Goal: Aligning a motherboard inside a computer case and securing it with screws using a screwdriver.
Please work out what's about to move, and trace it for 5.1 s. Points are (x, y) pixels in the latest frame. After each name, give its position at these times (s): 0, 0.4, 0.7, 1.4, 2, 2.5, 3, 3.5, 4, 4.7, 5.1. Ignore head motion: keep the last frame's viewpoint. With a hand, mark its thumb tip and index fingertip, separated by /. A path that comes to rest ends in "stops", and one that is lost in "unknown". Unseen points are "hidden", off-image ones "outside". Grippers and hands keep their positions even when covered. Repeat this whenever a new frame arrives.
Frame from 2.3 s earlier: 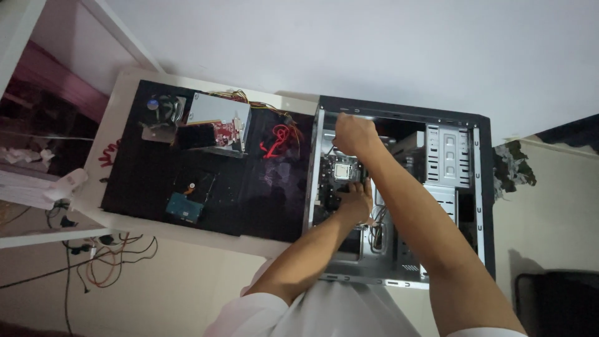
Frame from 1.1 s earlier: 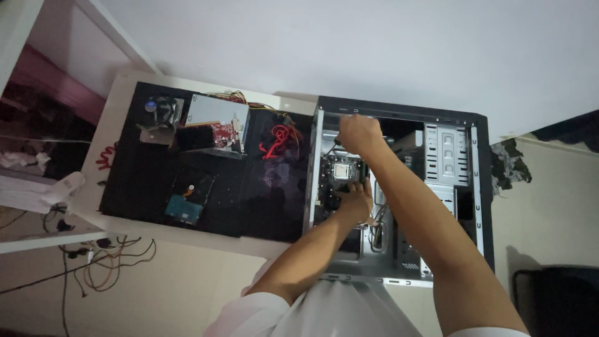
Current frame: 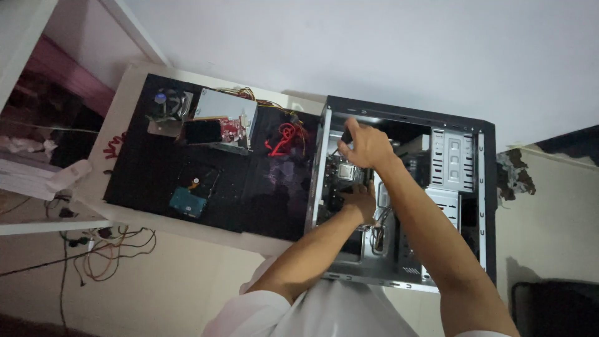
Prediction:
left hand: (377, 223)/(372, 183) (375, 223)/(371, 183) (376, 224)/(371, 183) (379, 224)/(370, 184) (377, 225)/(370, 184) (379, 225)/(370, 185) (384, 224)/(372, 185) (395, 232)/(378, 192) (390, 225)/(375, 189) stops
right hand: (340, 145)/(350, 131) (345, 146)/(358, 133) (347, 144)/(360, 133) (346, 146)/(354, 132) (345, 146)/(353, 131) (352, 146)/(348, 127) (352, 139)/(356, 149) (339, 146)/(337, 151) (339, 148)/(344, 154) (348, 165)/(349, 153) (346, 150)/(350, 152)

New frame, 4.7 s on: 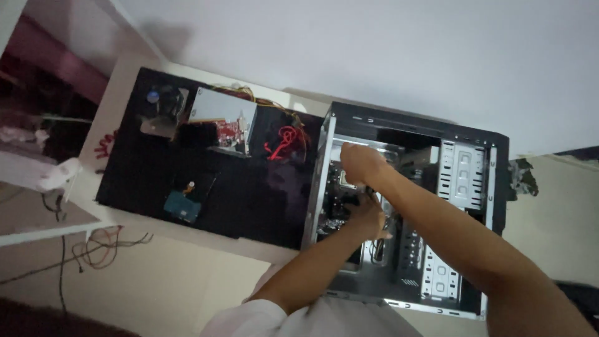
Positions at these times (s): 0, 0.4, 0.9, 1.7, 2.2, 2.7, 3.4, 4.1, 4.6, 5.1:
left hand: (392, 236)/(374, 197) (392, 233)/(374, 197) (391, 234)/(374, 197) (327, 225)/(308, 192) (325, 235)/(313, 215) (328, 236)/(315, 216) (325, 241)/(320, 231) (324, 240)/(322, 229) (325, 240)/(319, 223) (259, 206)/(251, 200)
right hand: (350, 174)/(352, 161) (348, 158)/(353, 160) (353, 153)/(357, 152) (357, 150)/(361, 156) (350, 151)/(352, 157) (348, 151)/(348, 157) (352, 152)/(354, 157) (358, 153)/(359, 158) (363, 155)/(366, 158) (359, 155)/(360, 159)

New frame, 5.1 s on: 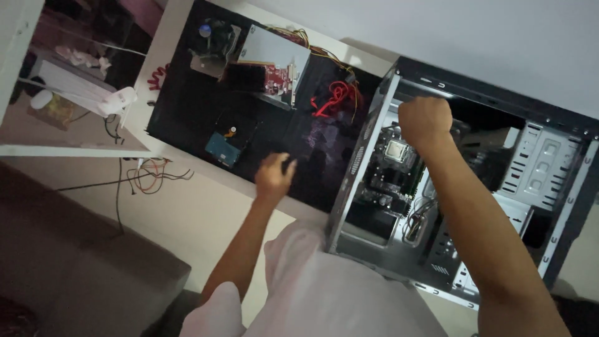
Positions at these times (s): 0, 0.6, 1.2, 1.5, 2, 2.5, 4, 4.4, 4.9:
black-handled screwdriver: hidden hidden hidden hidden hidden (421, 135) (405, 233) (406, 232) (401, 233)
small metal screw: hidden hidden hidden hidden (286, 163) (306, 165) (371, 203) (373, 201) (372, 194)
left hand: (295, 162)/(288, 155) (274, 167)/(276, 159) (277, 161)/(274, 162) (278, 158)/(275, 159) (291, 162)/(292, 160) (304, 171)/(307, 164) (365, 201)/(369, 199) (369, 198)/(373, 195) (368, 193)/(373, 185)
right hand: (415, 124)/(415, 129) (408, 121)/(406, 128) (415, 120)/(411, 129) (413, 123)/(408, 131) (406, 118)/(404, 125) (422, 143)/(435, 144) (409, 245)/(407, 235) (409, 244)/(406, 233) (406, 241)/(397, 254)

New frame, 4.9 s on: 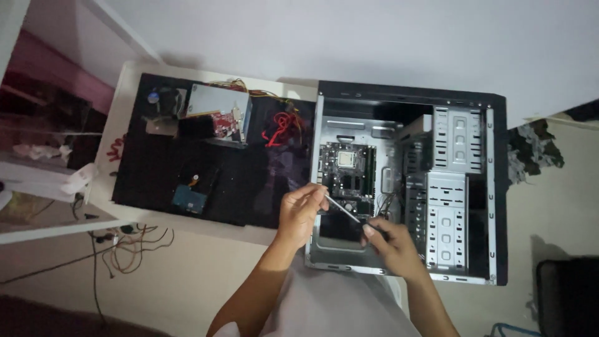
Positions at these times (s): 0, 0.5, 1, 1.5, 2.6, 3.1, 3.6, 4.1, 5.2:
black-handled screwdriver: (360, 222) (350, 227) (346, 231) (349, 228) (356, 226) (386, 212) (421, 215) (367, 207) (348, 200)
small metal screw: (326, 195) (329, 193) (335, 192) (340, 190) (338, 187) (365, 178) (389, 204) (338, 198) (324, 199)
left hand: (321, 194)/(324, 187) (326, 190)/(330, 186) (331, 191)/(337, 186) (339, 198)/(344, 188) (337, 184)/(340, 182) (332, 184)/(335, 171) (320, 197)/(311, 172) (319, 201)/(311, 172) (318, 204)/(311, 173)
right hand: (365, 228)/(363, 243) (354, 234)/(348, 250) (352, 235)/(338, 246) (356, 235)/(340, 242) (363, 227)/(353, 241) (391, 229)/(391, 224) (429, 228)/(428, 215) (372, 219)/(374, 208) (349, 209)/(359, 208)

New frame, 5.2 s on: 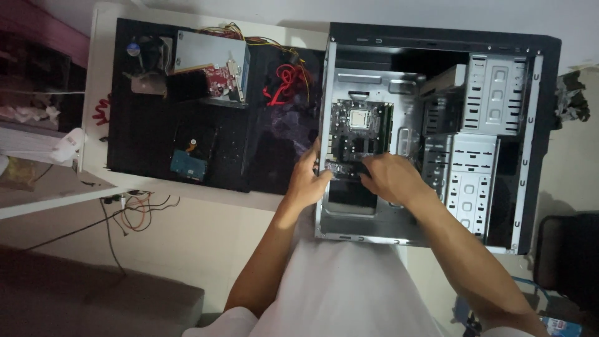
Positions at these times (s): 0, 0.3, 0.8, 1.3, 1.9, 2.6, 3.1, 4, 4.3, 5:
black-handled screwdriver: (361, 168) (359, 167) (345, 151) (337, 155) (330, 155) stops
left hand: (329, 173)/(321, 138) (328, 173)/(321, 137) (329, 173)/(321, 138) (330, 173)/(321, 137) (328, 171)/(321, 137) (332, 170)/(321, 136) (328, 172)/(320, 137) (327, 173)/(321, 139) (333, 171)/(316, 138) (301, 159)/(311, 155)
right hand: (363, 178)/(373, 176) (361, 177)/(371, 176) (351, 168)/(346, 154) (342, 162)/(338, 152) (341, 155)/(337, 149) (336, 156)/(340, 156) (335, 156)/(345, 151) (342, 154)/(345, 153) (339, 158)/(343, 153) (344, 164)/(342, 152)

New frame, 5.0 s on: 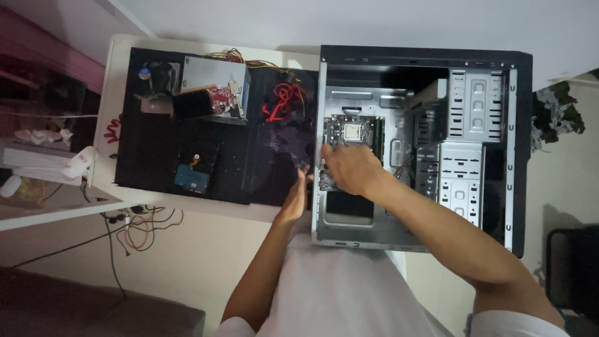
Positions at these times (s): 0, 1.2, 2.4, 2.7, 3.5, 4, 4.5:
left hand: (299, 170)/(309, 167) (299, 161)/(313, 164) (292, 158)/(312, 164) (293, 158)/(312, 163) (310, 171)/(310, 165) (324, 181)/(321, 160) (330, 179)/(323, 156)

